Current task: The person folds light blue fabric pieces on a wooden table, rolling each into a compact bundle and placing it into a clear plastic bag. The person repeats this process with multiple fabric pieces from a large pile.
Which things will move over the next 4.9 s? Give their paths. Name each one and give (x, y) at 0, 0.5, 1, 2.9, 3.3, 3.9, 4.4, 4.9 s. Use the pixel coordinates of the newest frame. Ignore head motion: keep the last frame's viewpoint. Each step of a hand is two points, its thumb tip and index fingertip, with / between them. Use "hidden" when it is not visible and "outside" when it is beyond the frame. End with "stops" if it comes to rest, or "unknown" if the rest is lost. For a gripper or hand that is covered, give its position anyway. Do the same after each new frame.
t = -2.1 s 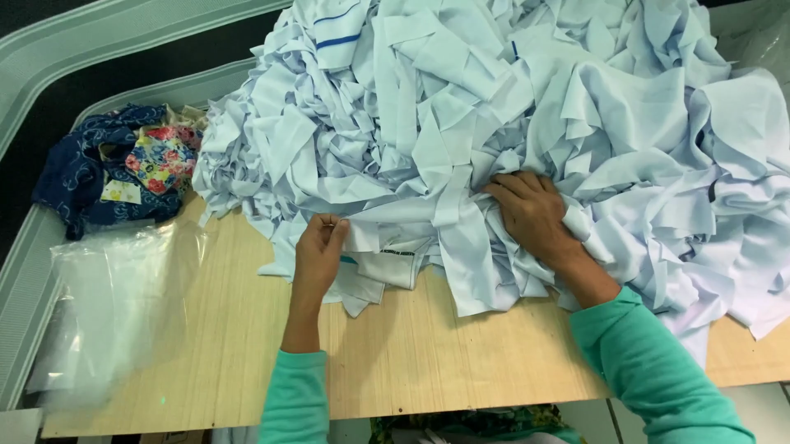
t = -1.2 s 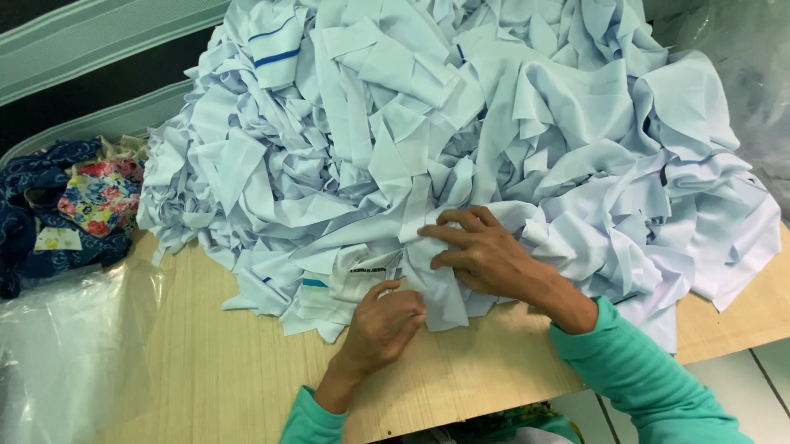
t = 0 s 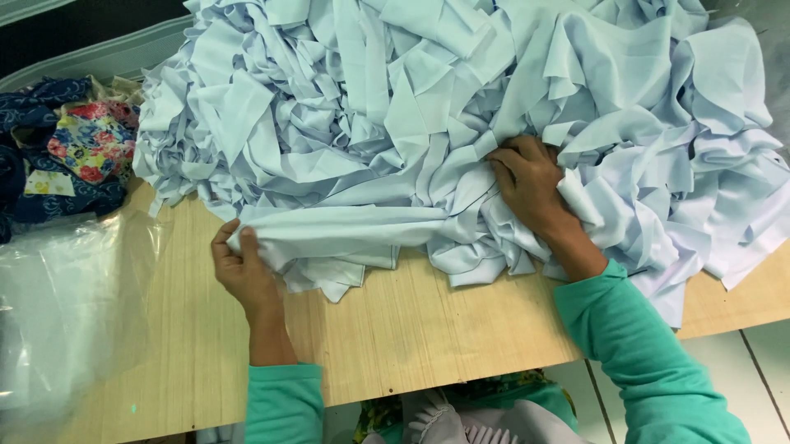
light blue fabric strip with a curved edge: (364, 231) (326, 244) (342, 235) (510, 315) (427, 331) (400, 346) (394, 352) (415, 341)
left hand: (249, 236)/(239, 228) (186, 245)/(171, 243) (151, 278)/(144, 269) (300, 343)/(302, 329) (293, 359)/(304, 334) (278, 366)/(291, 340) (323, 389)/(336, 367) (307, 363)/(304, 356)
right hand: (495, 157)/(493, 155) (431, 229)/(421, 220) (492, 157)/(475, 143) unknown

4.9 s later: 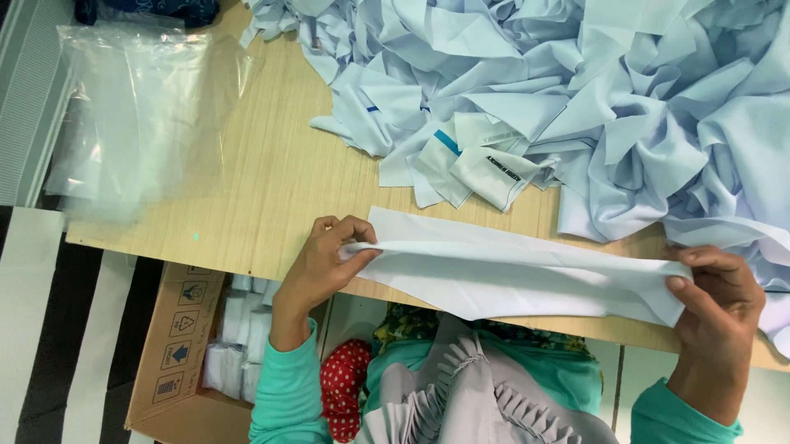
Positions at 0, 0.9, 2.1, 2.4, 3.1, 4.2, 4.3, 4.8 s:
light blue fabric strip with a curved edge: (506, 269) (518, 263) (498, 266) (490, 263) (503, 268) (510, 265) (498, 257) (518, 267)
left hand: (372, 251)/(371, 243) (385, 232)/(380, 228) (364, 238)/(360, 209) (366, 235)/(360, 208) (359, 241)/(357, 220) (381, 213)/(377, 186) (411, 211)/(409, 184) (697, 290)/(713, 278)
right hand: (668, 285)/(689, 263) (679, 270)/(671, 251) (655, 275)/(666, 242) (646, 271)/(664, 232) (673, 287)/(686, 250) (686, 270)/(688, 246) (723, 279)/(726, 255) outside

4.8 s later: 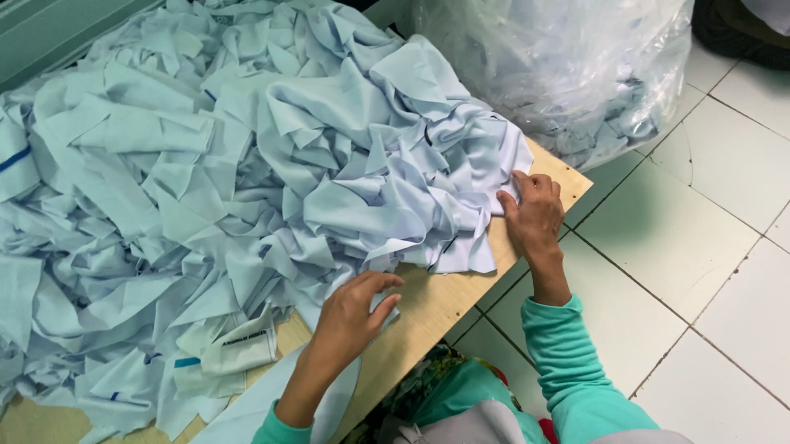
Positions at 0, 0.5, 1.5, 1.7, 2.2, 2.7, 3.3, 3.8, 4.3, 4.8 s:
tapered light blue fabric piece: (464, 250) (464, 250) (414, 231) (403, 232) (292, 292) (221, 407) (302, 405) (328, 403) (328, 407) (334, 411)
left hand: (396, 300)/(399, 284) (461, 263)/(459, 249) (400, 253)/(409, 258) (384, 252)/(390, 236) (201, 291)/(212, 277) outside outside outside outside outside
right hand: (501, 195)/(512, 176) (492, 167)/(507, 153) (426, 297)/(414, 284) (437, 269)/(434, 250) (437, 275)/(426, 271) (388, 286)/(357, 307) (426, 309)/(395, 324) (464, 304)/(433, 312) (458, 308)/(430, 315) (467, 305)/(452, 299)

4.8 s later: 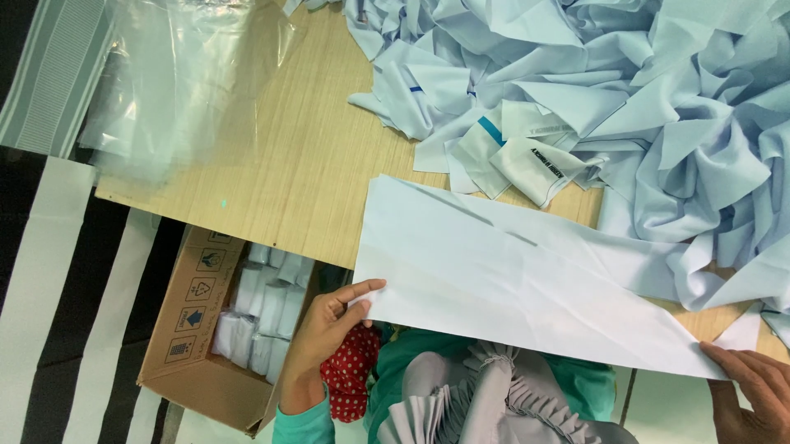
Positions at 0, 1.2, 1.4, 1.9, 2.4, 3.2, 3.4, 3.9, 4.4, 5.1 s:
left hand: (368, 302)/(383, 284) (366, 258)/(362, 267) (369, 252)/(365, 256) (374, 249)/(364, 252) (374, 251)/(360, 247) (559, 327)/(571, 308) (559, 325)/(571, 304) (559, 322)/(572, 304) (556, 320)/(570, 301) (563, 326)/(575, 307)
right hand: (708, 362)/(708, 344) (711, 338)/(717, 333) (713, 341)/(726, 344) (712, 355)/(717, 353) (714, 360)/(737, 360) (703, 354)/(721, 348) (739, 347)/(757, 347) (770, 244)/(786, 227) outside (665, 353)/(680, 329)

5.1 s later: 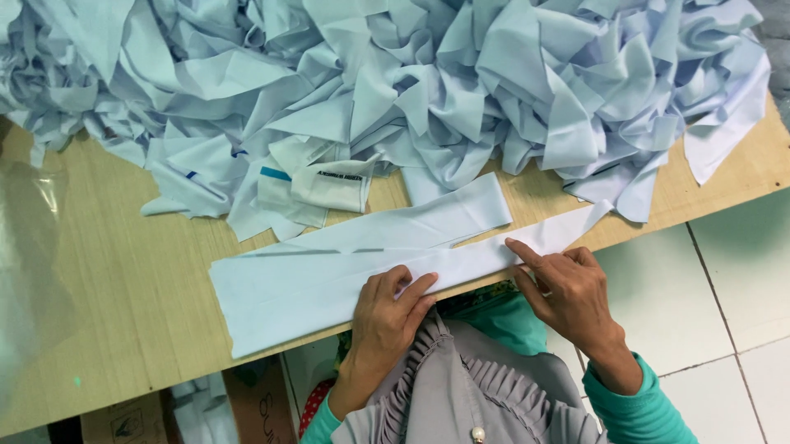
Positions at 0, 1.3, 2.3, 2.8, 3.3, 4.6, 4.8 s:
tapered light blue fabric piece: (364, 279) (387, 277) (384, 282) (384, 283) (384, 282) (371, 277) (370, 279)
left hand: (431, 297)/(430, 275) (340, 287)/(335, 284) (330, 284)/(339, 281) (318, 284)/(340, 281) (321, 280)/(336, 279) (416, 285)/(421, 259) (418, 286)/(422, 259)
right hand: (519, 266)/(513, 243) (512, 237)/(511, 231) (515, 232)/(511, 221) (517, 235)/(511, 221) (516, 240)/(510, 224) (548, 232)/(574, 228) (558, 230)/(586, 226)

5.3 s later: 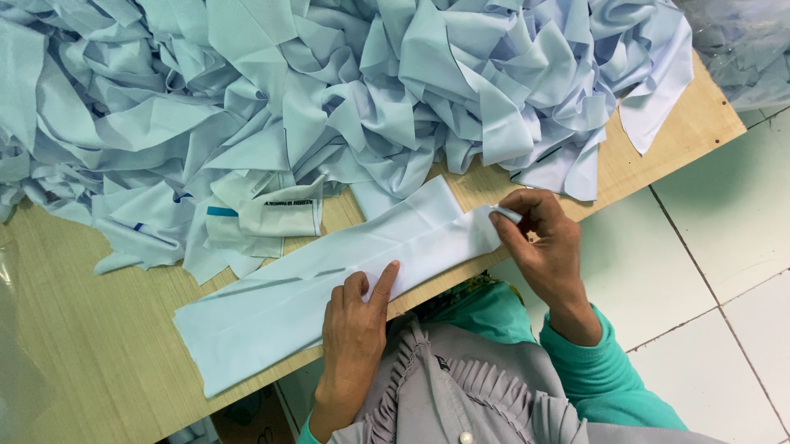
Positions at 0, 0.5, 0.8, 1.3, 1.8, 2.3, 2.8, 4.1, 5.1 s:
light blue fabric strip with a curved edge: (339, 250) (339, 250) (339, 250) (339, 250) (333, 251) (319, 256) (315, 256) (314, 256) (305, 263)
tapered light blue fabric piece: (333, 297) (328, 297) (326, 298) (327, 296) (318, 302) (302, 307) (296, 307) (299, 307) (283, 315)
left hand: (368, 294)/(391, 264) (368, 295)/(389, 263) (362, 299)/(398, 254) (375, 294)/(411, 243) (377, 293)/(412, 243) (382, 289)/(416, 241) (381, 291)/(402, 244) (373, 294)/(404, 244) (377, 278)/(391, 264)
right hand: (494, 218)/(505, 209) (500, 210)/(492, 205) (476, 222)/(479, 220) (455, 222)/(474, 217) (455, 228)/(463, 227) (423, 242)/(429, 239) (411, 250)/(412, 242) (427, 230)/(421, 205) (398, 266)/(402, 260)

